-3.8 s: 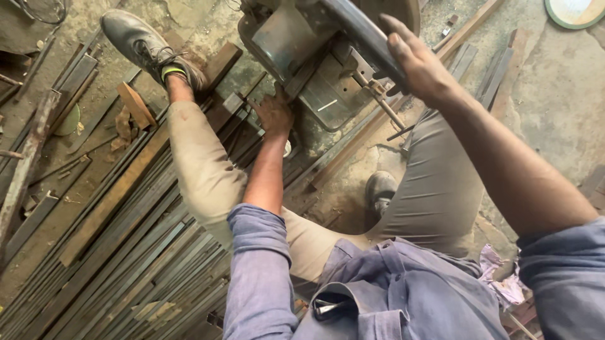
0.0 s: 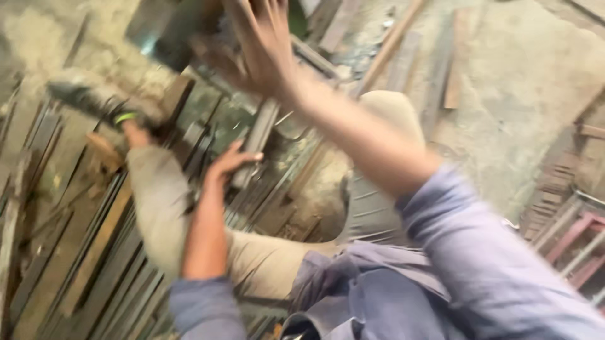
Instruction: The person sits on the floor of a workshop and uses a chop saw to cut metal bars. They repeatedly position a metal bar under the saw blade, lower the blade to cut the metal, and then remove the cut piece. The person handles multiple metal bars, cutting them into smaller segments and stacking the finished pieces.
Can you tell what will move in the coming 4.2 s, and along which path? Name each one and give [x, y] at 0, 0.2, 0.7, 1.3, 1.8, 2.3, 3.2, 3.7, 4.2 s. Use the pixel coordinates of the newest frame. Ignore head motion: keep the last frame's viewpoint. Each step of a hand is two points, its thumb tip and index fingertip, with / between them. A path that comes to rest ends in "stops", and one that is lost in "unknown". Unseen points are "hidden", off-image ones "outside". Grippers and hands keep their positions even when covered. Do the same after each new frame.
chop saw with pivoting head: [194, 24] [200, 13] [200, 13] [200, 13] [200, 13] [200, 13] [200, 13] [213, 35] [225, 54]
rectangular steel tube: [257, 138] [283, 110] [429, 72] [442, 102] [429, 73] stops
rectangular steel tube: [402, 64] [402, 64] [402, 64] [402, 64] [412, 91] [429, 85] [301, 93] [259, 110] [259, 94]
left hand: [257, 158]/[254, 143] [263, 161]/[262, 144] [374, 145]/[378, 76] [258, 148]/[254, 125] [266, 145]/[259, 123] [263, 149]/[258, 126] [267, 151]/[254, 119] [254, 150]/[230, 132] [256, 126]/[242, 117]
right hand: [214, 32]/outside [292, 131]/[318, 104] [417, 61]/[439, 24] [437, 105]/[456, 88] [388, 106]/[424, 82] [414, 118]/[420, 95] [281, 138]/[276, 115] unknown

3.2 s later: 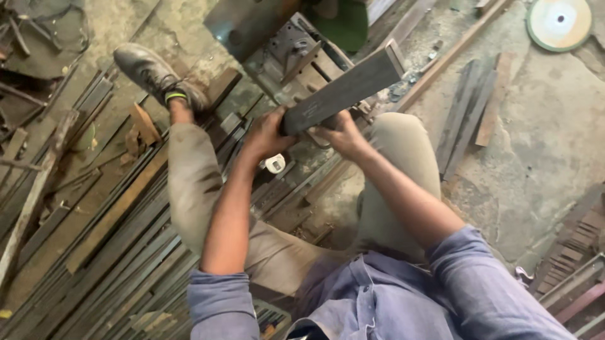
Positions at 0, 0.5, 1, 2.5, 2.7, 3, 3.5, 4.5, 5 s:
chop saw with pivoting head: [265, 17] [271, 29] [276, 41] [257, 33] [253, 33] [254, 17] [254, 17] [262, 27] [266, 32]
rectangular steel tube: [340, 90] [292, 102] [296, 86] [270, 93] [240, 87] [252, 108] [300, 114] [293, 85] [289, 81]
left hand: [294, 140]/[289, 107] [279, 140]/[260, 119] [287, 117]/[275, 106] [266, 101]/[261, 92] [250, 92]/[249, 78] [264, 122]/[269, 100] [275, 143]/[270, 116] [282, 128]/[264, 105] [276, 113]/[266, 112]

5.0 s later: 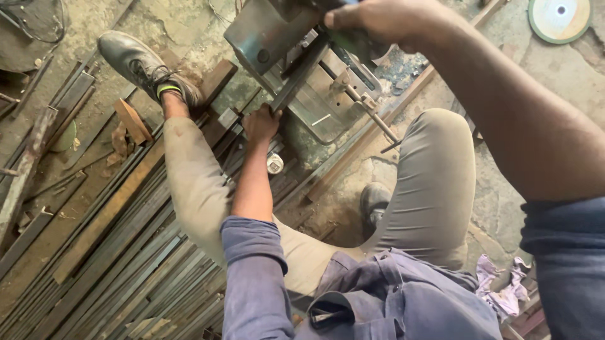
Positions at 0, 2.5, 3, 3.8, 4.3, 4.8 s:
chop saw with pivoting head: [288, 26] hidden hidden outside stops
rectangular steel tube: [297, 78] [303, 76] [303, 79] [340, 135] [490, 123] [478, 136]
left hand: [281, 112]/[270, 111] [282, 111]/[279, 96] [291, 120]/[280, 107] [309, 166]/[305, 150] [431, 199]/[438, 143] [288, 149]/[285, 129]

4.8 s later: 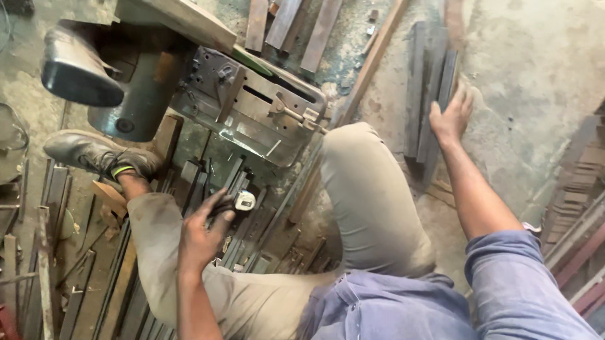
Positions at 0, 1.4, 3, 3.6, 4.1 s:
chop saw with pivoting head: [142, 66] [142, 66] [142, 66] [142, 66] [148, 110]
rectangular steel tube: hidden [311, 92] [238, 152] [236, 157] [240, 132]
left hand: [232, 213]/[225, 191] [241, 189]/[241, 178] [211, 196]/[188, 180] [248, 187]/[237, 177] [235, 167]/[219, 162]
right hand: [432, 103]/[457, 80] [312, 100]/[309, 90] [234, 172]/[232, 144] [247, 176]/[229, 147] [209, 107]/[190, 92]

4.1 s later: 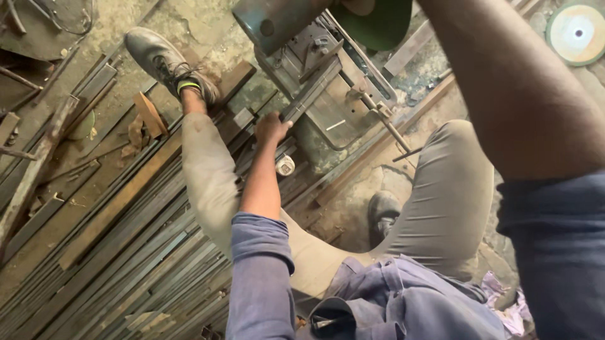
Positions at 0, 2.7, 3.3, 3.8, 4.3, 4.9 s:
chop saw with pivoting head: [293, 11] [343, 46] [350, 78] [357, 109] stops
rectangular steel tube: [310, 93] [325, 82] [320, 94] [325, 139] [357, 121] [310, 148]
left hand: [291, 123]/[277, 113] [300, 108]/[298, 100] [308, 128]/[293, 108] [330, 155]/[313, 148] [318, 148]/[297, 140] [329, 174]/[318, 156]
right hand: [361, 25]/[352, 4] [417, 22]/[419, 6] unknown

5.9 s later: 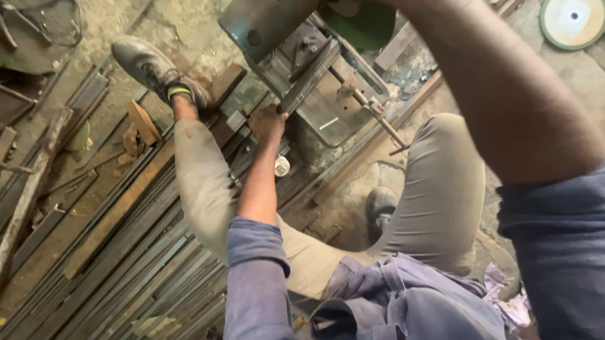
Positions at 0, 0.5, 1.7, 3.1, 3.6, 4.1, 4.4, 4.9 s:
chop saw with pivoting head: [297, 55] [296, 29] [303, 38] [297, 33] [310, 26] [294, 6] outside outside
rectangular steel tube: [308, 81] [306, 80] [303, 94] [303, 97] [308, 105] [303, 118] [320, 147] [505, 102]
left hand: [286, 114]/[275, 110] [287, 113]/[276, 111] [294, 116]/[284, 115] [287, 114]/[283, 120] [298, 119]/[295, 122] [297, 128]/[296, 132] [306, 164]/[300, 155] [365, 149]/[359, 130]

